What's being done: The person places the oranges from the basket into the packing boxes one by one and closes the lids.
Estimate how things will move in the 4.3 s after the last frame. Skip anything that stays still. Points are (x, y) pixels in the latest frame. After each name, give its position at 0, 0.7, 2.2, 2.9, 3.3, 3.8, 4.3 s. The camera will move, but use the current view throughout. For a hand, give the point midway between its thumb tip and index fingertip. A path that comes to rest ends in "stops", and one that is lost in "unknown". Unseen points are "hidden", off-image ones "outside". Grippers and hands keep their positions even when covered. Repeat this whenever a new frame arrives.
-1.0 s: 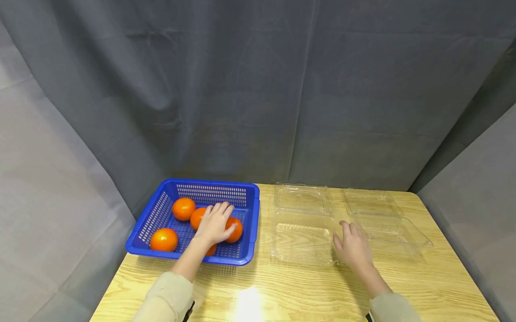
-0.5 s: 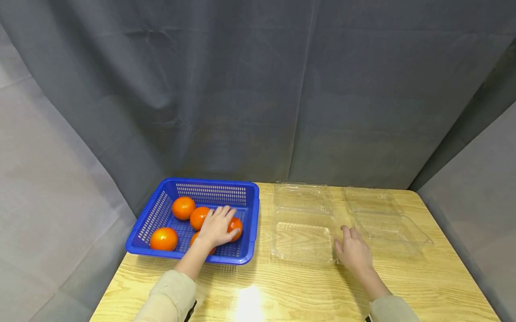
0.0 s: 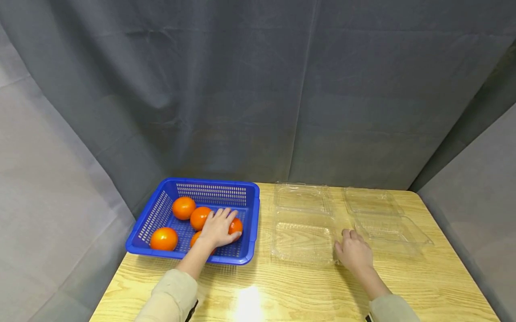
orange: (231, 229) (232, 229) (231, 223) (234, 214) (240, 208) (252, 204) (267, 205)
left hand: (247, 220) (247, 223) (246, 221) (250, 213) (255, 207) (267, 203) (281, 205)

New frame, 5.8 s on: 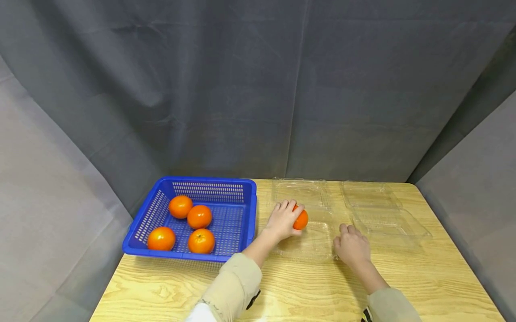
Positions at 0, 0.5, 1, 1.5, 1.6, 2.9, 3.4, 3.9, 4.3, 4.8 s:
orange: (296, 218) (308, 226) (317, 227) (321, 227) stops
left hand: (309, 218) (321, 226) (329, 228) (333, 226) stops

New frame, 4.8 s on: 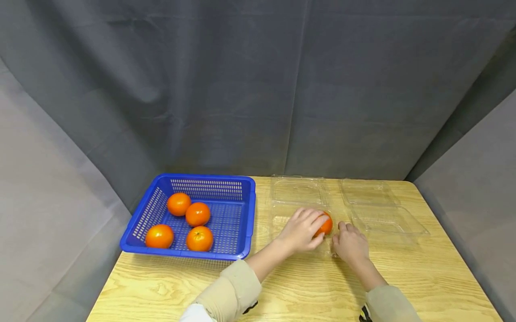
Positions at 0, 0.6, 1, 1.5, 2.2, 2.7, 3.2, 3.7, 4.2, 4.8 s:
left hand: (331, 224) (301, 216) (275, 210) (244, 208) (222, 219) (218, 225) (217, 229) (217, 229) (219, 230) (222, 224)

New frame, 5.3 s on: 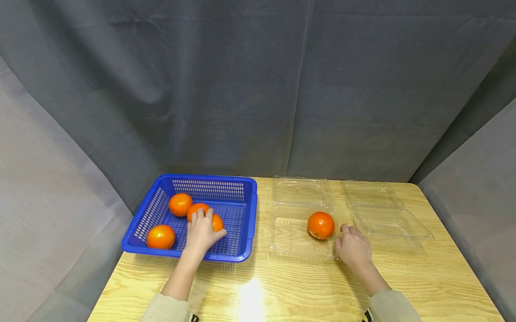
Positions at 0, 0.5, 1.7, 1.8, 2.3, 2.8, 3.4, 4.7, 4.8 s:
orange: (211, 224) (218, 217) (257, 211) (261, 212) (280, 218) (296, 227) (300, 232) (306, 239) (305, 239)
left hand: (227, 219) (233, 211) (270, 208) (273, 209) (293, 216) (309, 225) (314, 231) (319, 235) (319, 235)

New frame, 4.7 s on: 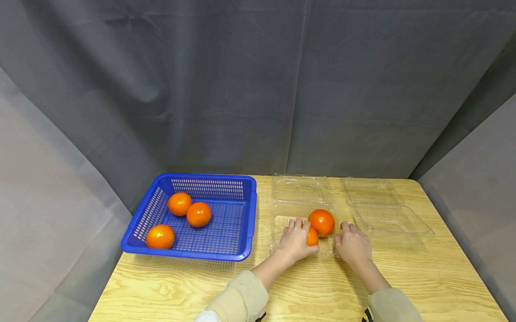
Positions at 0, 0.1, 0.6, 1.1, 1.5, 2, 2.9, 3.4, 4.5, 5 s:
left hand: (319, 233) (319, 233) (320, 234) (320, 234) (321, 234) (323, 230) (309, 225) (287, 214) (225, 203) (215, 204)

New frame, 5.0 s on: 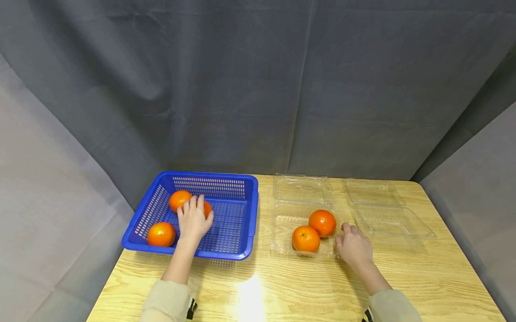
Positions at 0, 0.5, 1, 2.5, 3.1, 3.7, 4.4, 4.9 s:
orange: (201, 213) (201, 213) (201, 212) (201, 213) (205, 211) (214, 203) (231, 196) (247, 195)
left hand: (216, 203) (215, 204) (216, 205) (216, 207) (219, 206) (229, 200) (246, 194) (261, 194)

